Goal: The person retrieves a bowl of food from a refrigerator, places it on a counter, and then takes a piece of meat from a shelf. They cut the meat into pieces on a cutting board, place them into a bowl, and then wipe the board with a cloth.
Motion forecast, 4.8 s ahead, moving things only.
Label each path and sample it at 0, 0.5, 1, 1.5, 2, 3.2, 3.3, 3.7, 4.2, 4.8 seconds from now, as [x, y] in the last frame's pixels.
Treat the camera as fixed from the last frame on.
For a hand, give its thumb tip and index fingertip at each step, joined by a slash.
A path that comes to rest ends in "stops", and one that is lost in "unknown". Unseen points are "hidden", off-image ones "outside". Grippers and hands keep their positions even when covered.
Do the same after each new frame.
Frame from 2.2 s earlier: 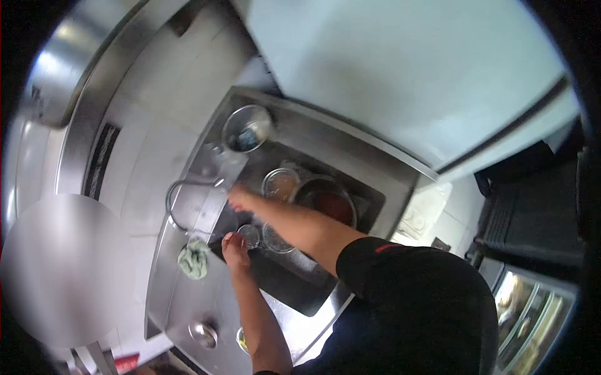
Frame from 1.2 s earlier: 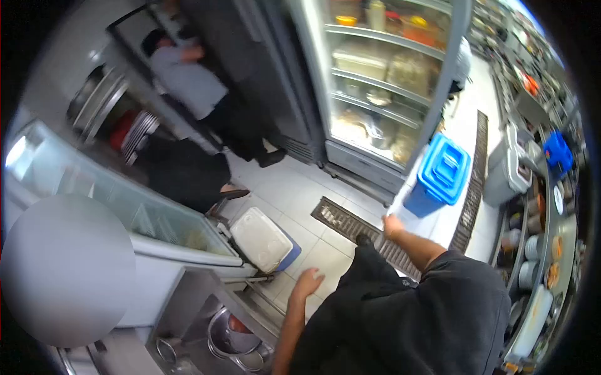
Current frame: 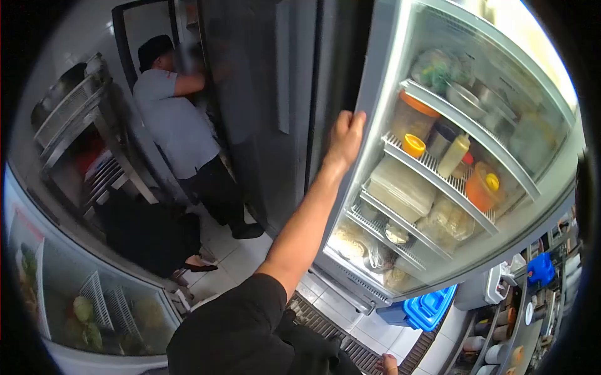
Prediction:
glass refrigerator door: [451, 159] [505, 224] [499, 345] [420, 365] [420, 365] [420, 365] [420, 365] [420, 365] [420, 365] [485, 350]
left hand: [360, 114]/[356, 124] [306, 301]/[301, 287] outside [345, 326]/[349, 320] [278, 273]/[274, 271] [362, 243]/[364, 235] [358, 247]/[361, 237] [340, 275]/[343, 271] [374, 281]/[376, 281] unknown
right hand: [382, 354]/[381, 354] [361, 334]/[362, 331] outside outside [384, 255]/[387, 253] [388, 250]/[391, 248] [388, 249]/[392, 246] [387, 248]/[392, 248] [391, 254]/[389, 259] outside

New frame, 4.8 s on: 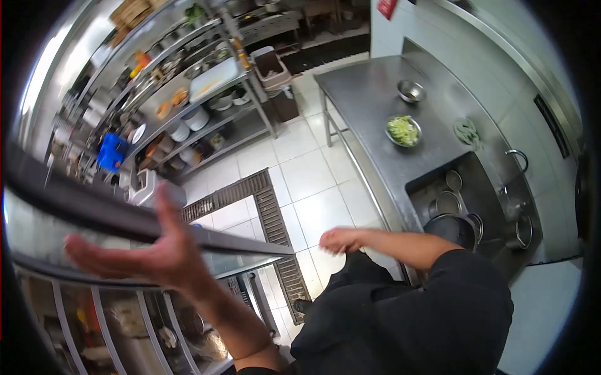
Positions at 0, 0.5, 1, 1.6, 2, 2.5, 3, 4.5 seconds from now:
glass refrigerator door: [122, 234] [176, 274] [145, 297] [97, 319] [125, 346] hidden hidden hidden
metal bowl of chopped vegetables: [403, 130] [403, 130] [405, 133] [310, 116] [219, 130] [148, 167] [119, 201] [77, 229]
left hand: [158, 192]/[77, 234] [123, 236]/[80, 271] unknown
right hand: [320, 245]/[322, 247] [404, 123]/[403, 119] [413, 137]/[410, 138] [324, 124]/[323, 125] [228, 128]/[229, 129] [152, 158]/[153, 161] [120, 193]/[123, 194] [78, 224]/[79, 225]

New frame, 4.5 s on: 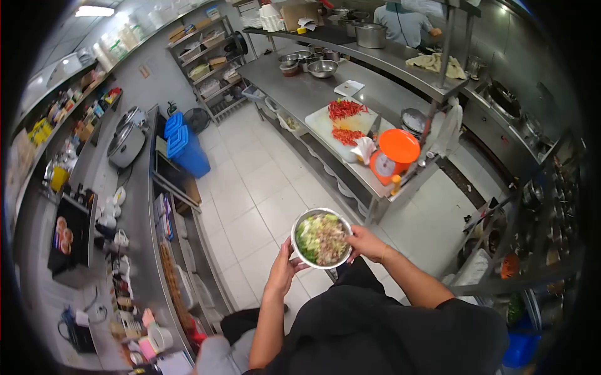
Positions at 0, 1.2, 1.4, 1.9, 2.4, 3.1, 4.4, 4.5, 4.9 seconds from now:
metal bowl of chopped vegetables: [322, 238] [380, 97] stops
stained white paper: [349, 88] [349, 88] [347, 91] [330, 86] [340, 112] [426, 308] [437, 328] [436, 324] [438, 322]
left hand: [284, 245]/[296, 239] [322, 90]/[320, 91] [337, 89]/[335, 89] [321, 85]/[319, 84] [319, 106]/[319, 104] [429, 294]/[429, 292] [432, 324]/[433, 319] stops
right hand: [345, 238]/[340, 237] [384, 103]/[384, 107] [368, 98]/[368, 102] [331, 143]/[330, 146] [326, 238]/[337, 242] [316, 323]/[314, 325] outside outside outside

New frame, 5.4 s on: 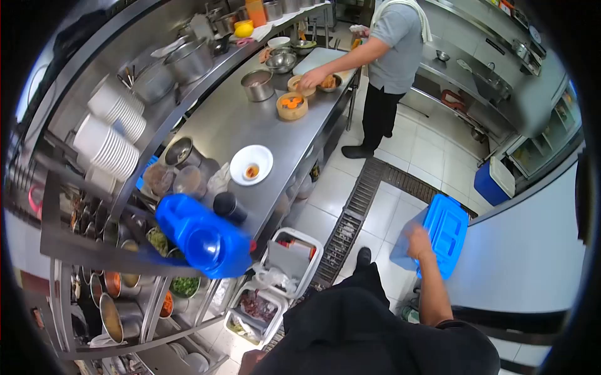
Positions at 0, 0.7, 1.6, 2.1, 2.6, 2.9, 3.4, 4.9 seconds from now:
left hand: [271, 358]/[271, 362] [297, 190]/[286, 188] [282, 175]/[263, 177] [311, 260]/[292, 266] outside outside outside unknown
right hand: [402, 240]/[405, 223] [407, 187]/[405, 175] [305, 158]/[302, 158] [306, 223]/[288, 227] [288, 355]/[272, 356] outside outside unknown

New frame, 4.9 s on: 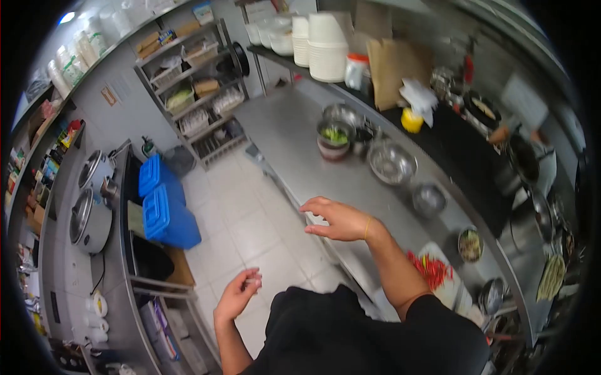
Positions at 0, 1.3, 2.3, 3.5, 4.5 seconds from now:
white paper bowl: [300, 26] [293, 15] [300, 207] [307, 152] hidden
left hand: [260, 283]/[259, 271] [223, 153]/[228, 154] [280, 28]/[281, 28] [291, 29]/[293, 27] unknown
right hand: [310, 229]/[305, 208] [279, 22]/[295, 2] [295, 205]/[327, 208] [303, 145]/[329, 152] unknown

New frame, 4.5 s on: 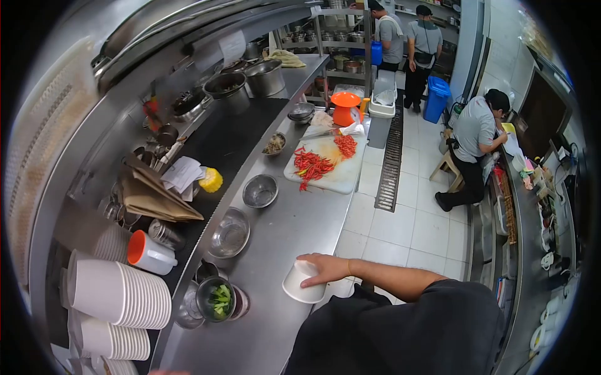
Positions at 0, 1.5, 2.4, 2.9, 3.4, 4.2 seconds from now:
white paper bowl: hidden [436, 123] [428, 79] [426, 61] [419, 49] [406, 43]

